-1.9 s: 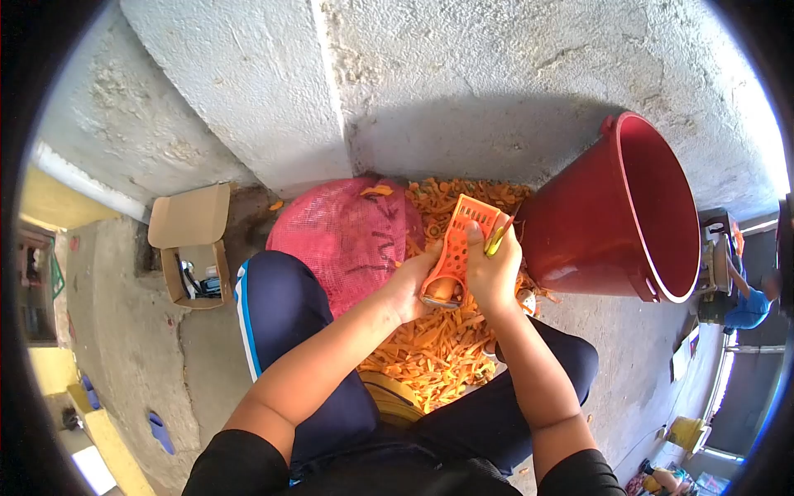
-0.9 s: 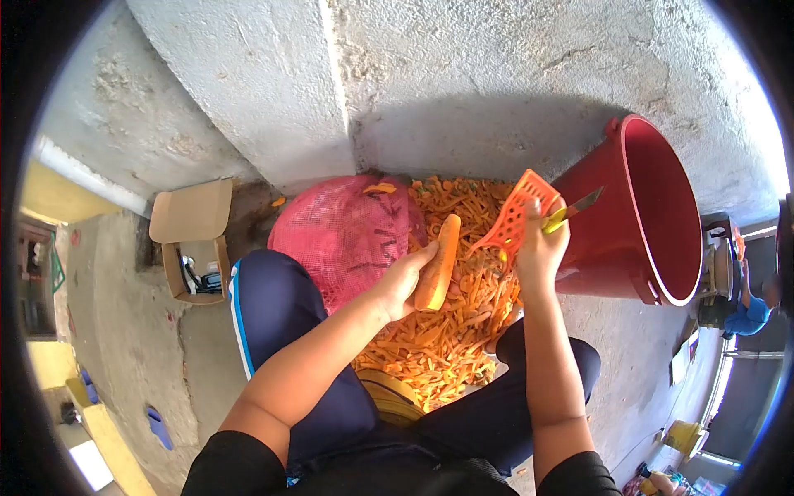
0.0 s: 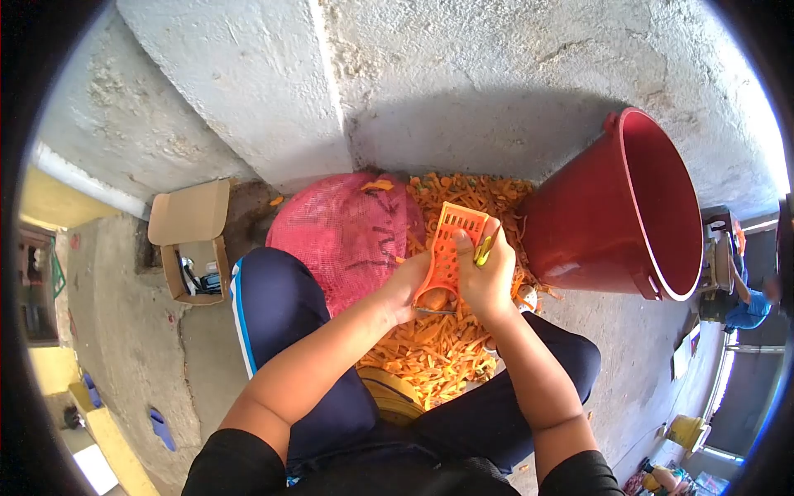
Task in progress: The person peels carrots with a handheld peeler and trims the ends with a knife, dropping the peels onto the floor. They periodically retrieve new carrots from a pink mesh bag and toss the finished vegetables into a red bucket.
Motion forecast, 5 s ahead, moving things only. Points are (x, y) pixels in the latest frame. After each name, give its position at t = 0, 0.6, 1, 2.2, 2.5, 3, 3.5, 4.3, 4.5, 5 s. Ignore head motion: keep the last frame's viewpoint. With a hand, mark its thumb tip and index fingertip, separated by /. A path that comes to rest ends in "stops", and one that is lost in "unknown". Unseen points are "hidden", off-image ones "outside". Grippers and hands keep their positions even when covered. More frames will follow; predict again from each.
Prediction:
orange plastic peeler: (449, 252) (469, 241) (466, 242) (480, 226) (567, 204) (471, 278) (478, 298) (435, 332) (455, 304) (455, 294)
knife with yellow-green handle: (488, 244) (520, 235) (504, 240) (517, 227) (607, 209) (485, 256) (483, 273) (481, 245) (480, 239) (468, 265)
slender carrot: (433, 298) (436, 264) (438, 288) (445, 283) (451, 282) (429, 261) (435, 290) (458, 286) (453, 269) (430, 255)
left hand: (440, 243)/(462, 253) (430, 243)/(455, 256) (441, 248)/(465, 260) (444, 245)/(464, 266) (457, 273)/(463, 278) (429, 236)/(444, 257) (447, 264)/(449, 300) (463, 304)/(473, 274) (450, 290)/(460, 259) (432, 277)/(430, 248)
right hand: (458, 230)/(472, 230) (480, 218)/(488, 218) (486, 218)/(498, 224) (494, 208)/(505, 213) (592, 189)/(586, 194) (470, 261)/(475, 250) (474, 278)/(472, 268) (421, 293)/(410, 278) (453, 266)/(440, 256) (459, 271)/(462, 264)

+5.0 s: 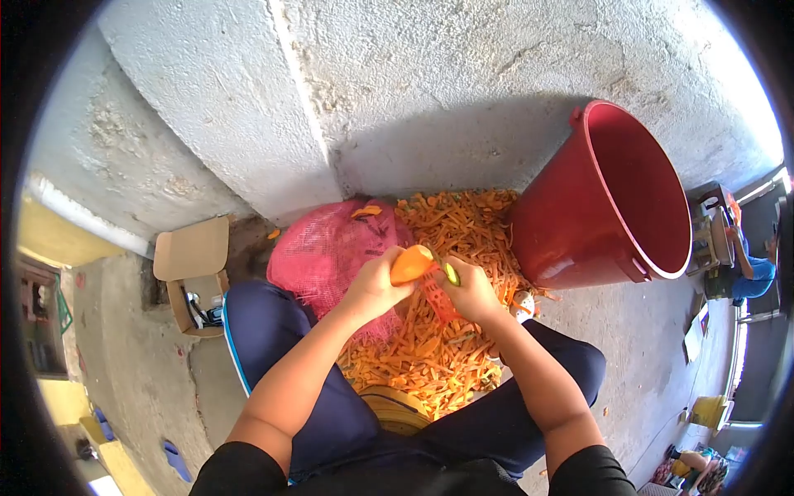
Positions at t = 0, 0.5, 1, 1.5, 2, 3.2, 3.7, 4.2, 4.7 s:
orange plastic peeler: (439, 299) (440, 308) (448, 315) (462, 343) (461, 336) (452, 278) (442, 278) (428, 275) (426, 275)
knife with yellow-green handle: (448, 270) (436, 280) (444, 282) hidden hidden (440, 259) (428, 261) (418, 261) (421, 265)
slender carrot: (411, 264) (409, 269) (419, 282) (441, 325) (696, 202) hidden hidden hidden hidden
pink mesh bag: (337, 254) (337, 254) (337, 254) (337, 254) (337, 254) (340, 262) stops
left hand: (415, 285)/(410, 258) (409, 287)/(408, 264) (419, 306)/(420, 283) (426, 336)/(436, 317) (620, 195)/(634, 162) (329, 255)/(326, 248) (304, 298)/(299, 301) (307, 259)/(309, 259) (314, 250)/(316, 253)
right hand: (440, 277)/(443, 270) (439, 290)/(439, 282) (440, 284)/(442, 280) (435, 325)/(438, 321) (436, 311)/(430, 297) (448, 261)/(453, 255) (434, 261)/(438, 254) (423, 261)/(428, 254) (428, 265)/(428, 256)

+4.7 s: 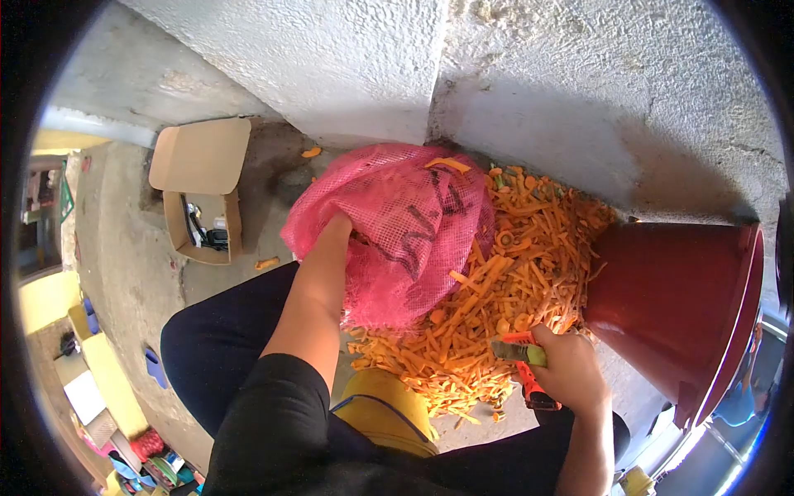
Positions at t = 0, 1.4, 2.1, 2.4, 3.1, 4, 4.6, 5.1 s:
orange plastic peeler: (527, 374) (522, 387) (532, 395) (536, 415) (571, 463) (677, 389) (671, 434) (576, 476)
knife with yellow-green handle: (526, 353) (515, 373) (529, 375) (537, 391) (629, 446) (700, 402) (697, 447) (628, 470)
thick carrot: hidden hidden hidden hidden (496, 450) (542, 460) (533, 446) (524, 436)
pink mesh bag: (391, 231) (392, 230) (392, 235) (389, 254) (435, 396) stops
left hand: (361, 195)/(362, 196) (378, 190)/(377, 191) (361, 209)/(373, 208) (353, 278)/(358, 272) (518, 425)/(543, 430) (559, 441)/(564, 448) (562, 434)/(571, 422) (555, 407)/(577, 407)
right hand: (536, 360)/(541, 344) (526, 374)/(535, 361) (539, 383)/(544, 369) (544, 401)/(552, 386) (600, 454)/(595, 434) (695, 381)/(695, 377) (695, 430)/(695, 420) (606, 465)/(626, 448)

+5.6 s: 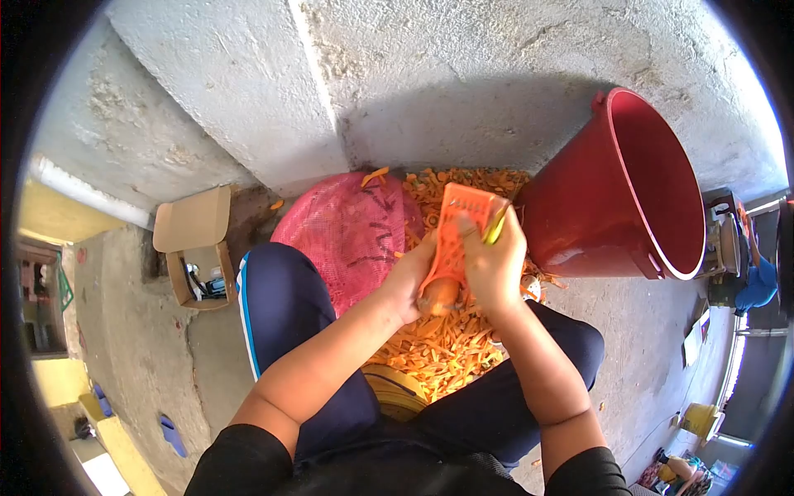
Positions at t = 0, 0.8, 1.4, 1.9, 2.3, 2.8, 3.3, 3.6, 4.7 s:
orange plastic peeler: (454, 238) (509, 203) (460, 241) (479, 219) (455, 247) (474, 219) (493, 205) (498, 202) (452, 257)
knife with yellow-green handle: (498, 223) (569, 195) (510, 223) (535, 208) (504, 224) (526, 202) (531, 199) (553, 190) (509, 241)
thick carrot: (440, 290) (435, 274) (438, 293) (438, 279) (443, 294) (437, 279) (445, 294) (441, 288) (430, 286)
left hand: (436, 230)/(464, 241) (436, 244)/(454, 250) (438, 241)/(465, 253) (434, 240)/(460, 251) (439, 242)/(466, 251) (433, 245)/(458, 257) (441, 256)/(462, 273) (432, 248)/(459, 263) (430, 243)/(458, 252)
right hand: (466, 213)/(480, 210) (527, 178)/(528, 179) (470, 214)/(483, 207) (488, 197)/(493, 191) (463, 220)/(476, 213) (484, 195)/(494, 192) (505, 184)/(519, 183) (510, 180)/(516, 178) (461, 228)/(473, 220)

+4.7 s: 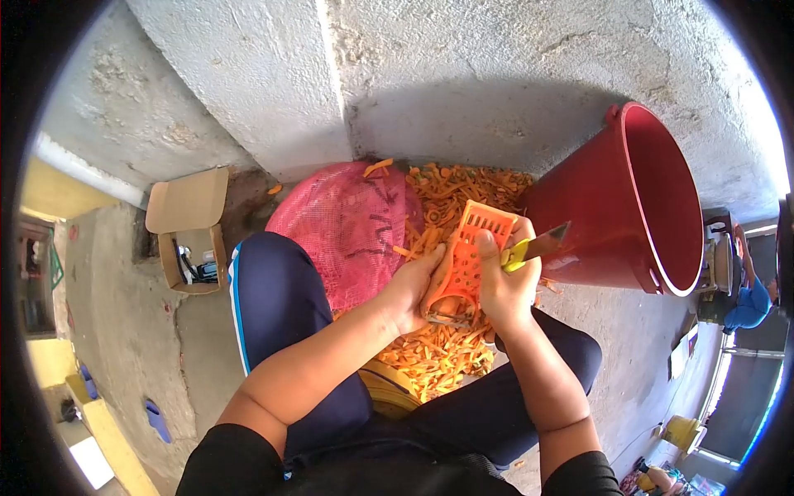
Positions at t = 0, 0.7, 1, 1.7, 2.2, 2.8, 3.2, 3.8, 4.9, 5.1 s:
orange plastic peeler: (466, 260) (550, 192) (535, 201) (474, 240) (481, 242) (542, 198) (462, 263) (482, 255) (466, 266) (504, 235)
knife with yellow-green handle: (526, 249) (586, 198) (587, 198) (521, 229) (540, 234) (578, 201) (515, 257) (537, 248) (510, 266) (546, 236)
thick carrot: (438, 288) (461, 297) (435, 276) (446, 297) (442, 279) (463, 306) (442, 307) (447, 280) (442, 304) (449, 300)
left hand: (441, 244)/(469, 254) (478, 286)/(483, 286) (447, 251)/(458, 257) (448, 251)/(473, 263) (443, 244)/(469, 254) (471, 273)/(490, 297) (444, 249)/(470, 256) (450, 250)/(473, 264) (457, 248)/(477, 255) (458, 261)/(475, 266)
right hand: (479, 232)/(489, 224) (568, 177)/(569, 186) (557, 180)/(558, 182) (493, 212)/(507, 213) (497, 214)/(499, 211) (561, 182)/(559, 191) (473, 239)/(485, 231) (495, 229)/(502, 225) (478, 245)/(494, 239) (523, 217)/(534, 215)

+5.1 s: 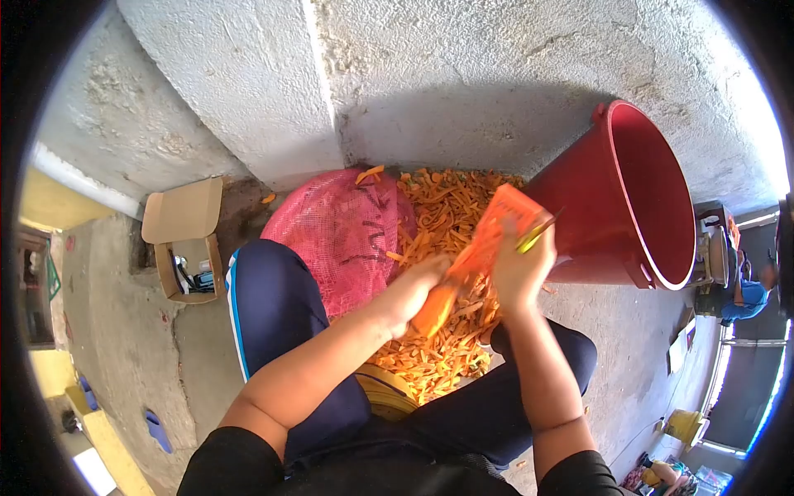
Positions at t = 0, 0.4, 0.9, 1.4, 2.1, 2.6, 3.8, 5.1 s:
orange plastic peeler: (491, 236) (528, 219) (472, 287) (459, 290) (461, 273) (453, 292) (432, 357) hidden
knife with yellow-green handle: (532, 236) (568, 208) (473, 257) (458, 262) (487, 223) (455, 248) (398, 336) (374, 362)
thick carrot: (440, 301) (438, 281) (433, 258) (453, 325) (441, 249) (421, 245) (439, 282) hidden
left hand: (447, 263)/(464, 267) (461, 290)/(454, 254) (445, 276)/(441, 258) (458, 346)/(464, 326) (432, 272)/(432, 240) (435, 267)/(417, 242) (444, 316)/(441, 283) (336, 298)/(330, 295)
right hand: (509, 218)/(520, 215) (537, 195)/(544, 198) (470, 272)/(470, 256) (455, 279)/(455, 270) (461, 228)/(447, 230) (448, 259)/(450, 250) (415, 342)/(416, 337) (397, 358)/(397, 353)

